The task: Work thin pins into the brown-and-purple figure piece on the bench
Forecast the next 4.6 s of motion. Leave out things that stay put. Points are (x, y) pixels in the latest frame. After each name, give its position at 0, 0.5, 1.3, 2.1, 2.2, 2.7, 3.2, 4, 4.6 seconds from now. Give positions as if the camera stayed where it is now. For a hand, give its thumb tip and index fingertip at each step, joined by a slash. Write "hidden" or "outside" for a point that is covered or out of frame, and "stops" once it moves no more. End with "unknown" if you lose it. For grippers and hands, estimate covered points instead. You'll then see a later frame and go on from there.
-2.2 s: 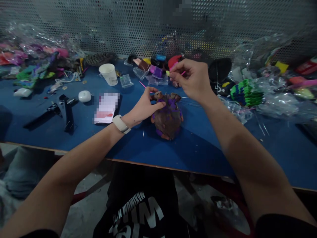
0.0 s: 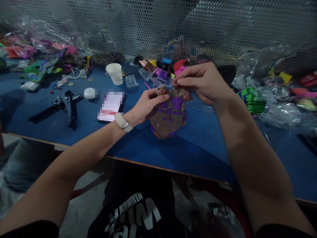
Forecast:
brown-and-purple figure piece: (168, 113) (168, 114) (171, 114) (171, 118) (171, 118) (171, 121) (168, 120) (168, 118) (170, 112)
left hand: (172, 94)/(159, 99) (175, 95)/(158, 100) (174, 95)/(161, 100) (176, 94)/(165, 100) (175, 95)/(165, 100) (183, 102)/(168, 107) (180, 100)/(164, 106) (176, 100)/(170, 101) (174, 103)/(169, 101)
right hand: (172, 81)/(175, 82) (166, 89)/(171, 87) (174, 78)/(173, 89) (179, 83)/(171, 91) (180, 83)/(170, 92) (174, 91)/(176, 92) (170, 100)/(173, 100) (169, 102)/(175, 100) (169, 94)/(174, 94)

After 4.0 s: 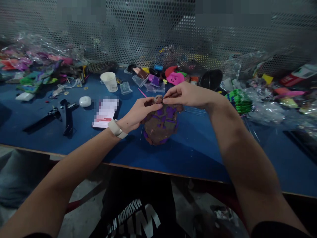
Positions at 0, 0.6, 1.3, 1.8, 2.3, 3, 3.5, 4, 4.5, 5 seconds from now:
brown-and-purple figure piece: (160, 122) (172, 117) (169, 115) (168, 116) (166, 119) (186, 89) (205, 97) (194, 104) stops
left hand: (167, 105)/(161, 106) (165, 108)/(161, 106) (163, 107)/(160, 105) (164, 107)/(160, 105) (166, 110)/(163, 108) (161, 108)/(161, 105) (167, 123)/(168, 125) (167, 123)/(169, 126) (168, 125)/(169, 128) (166, 126)/(168, 128)
right hand: (160, 107)/(166, 104) (161, 99)/(165, 99) (162, 96)/(165, 95) (165, 94)/(166, 95) (167, 104)/(166, 102) (191, 80)/(191, 81) (200, 84)/(196, 85) (184, 94)/(186, 95) (185, 93)/(191, 95) (195, 92)/(194, 91)

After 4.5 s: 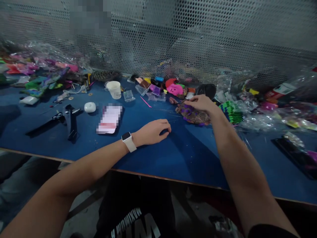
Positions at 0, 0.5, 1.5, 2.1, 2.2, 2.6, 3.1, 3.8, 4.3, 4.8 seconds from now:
left hand: (169, 132)/(170, 135) (168, 133)/(169, 135) (167, 133)/(168, 136) (162, 124)/(163, 126) (160, 122)/(161, 123) (159, 120)/(160, 118) (159, 122)/(161, 120) (159, 120)/(158, 121) (159, 121)/(159, 120) (160, 123)/(160, 124)
right hand: (184, 103)/(189, 105) (193, 102)/(192, 101) (171, 100)/(171, 98) (167, 122)/(165, 124) (166, 122)/(164, 123) (165, 122)/(162, 118) (163, 122)/(163, 124) (174, 122)/(168, 124) (170, 120)/(164, 124) (167, 123)/(165, 124)

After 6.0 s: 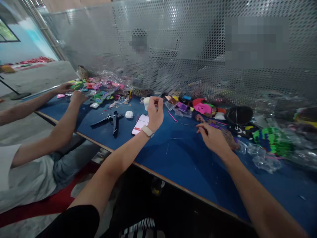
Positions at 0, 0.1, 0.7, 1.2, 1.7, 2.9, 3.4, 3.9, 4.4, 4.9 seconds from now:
long thin metal wire: (161, 97) (159, 97) (186, 118) (175, 109) (189, 126) (191, 121) (189, 118) (193, 118) (198, 115) (192, 130)
left hand: (161, 97)/(161, 102) (157, 95)/(157, 101) (180, 112)/(178, 116) (177, 111)/(173, 114) (182, 124)/(182, 126) (188, 131)/(187, 130) (186, 129)/(184, 128) (187, 131)/(184, 129) (189, 133)/(188, 130) (189, 130)/(191, 131)
right hand: (200, 129)/(196, 128) (199, 128)/(197, 126) (200, 127)/(196, 123) (211, 125)/(206, 125) (210, 124)/(207, 123) (188, 134)/(191, 133) (192, 132)/(195, 131) (188, 136)/(193, 134) (189, 133)/(195, 132) (190, 132)/(196, 132)

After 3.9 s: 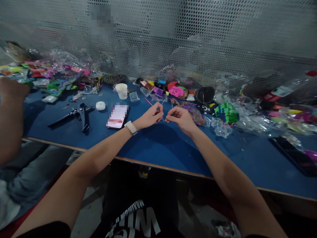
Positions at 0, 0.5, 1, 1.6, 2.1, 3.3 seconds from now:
long thin metal wire: (167, 100) (171, 97) (168, 112) (170, 109) (173, 111) (173, 106)
left hand: (164, 114)/(161, 112) (165, 116)/(165, 113) (165, 113)/(167, 114) (164, 111)/(166, 112) (170, 122)/(170, 120) (126, 115)/(117, 94)
right hand: (164, 118)/(169, 116) (164, 116)/(170, 114) (165, 114)/(171, 113) (183, 100)/(176, 105) (189, 97)/(178, 107) (166, 118)/(158, 116)

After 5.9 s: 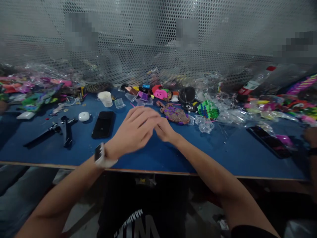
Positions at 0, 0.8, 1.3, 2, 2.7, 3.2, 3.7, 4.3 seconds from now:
long thin metal wire: (153, 109) (153, 114) (153, 114) (152, 115) (152, 114) (152, 115) hidden hidden
right hand: (152, 124)/(148, 128) (155, 111)/(155, 116) (155, 111)/(155, 110) (151, 117)/(152, 114) (152, 115)/(157, 113) (151, 116)/(157, 114) (154, 119)/(154, 116) (154, 115)/(155, 120)

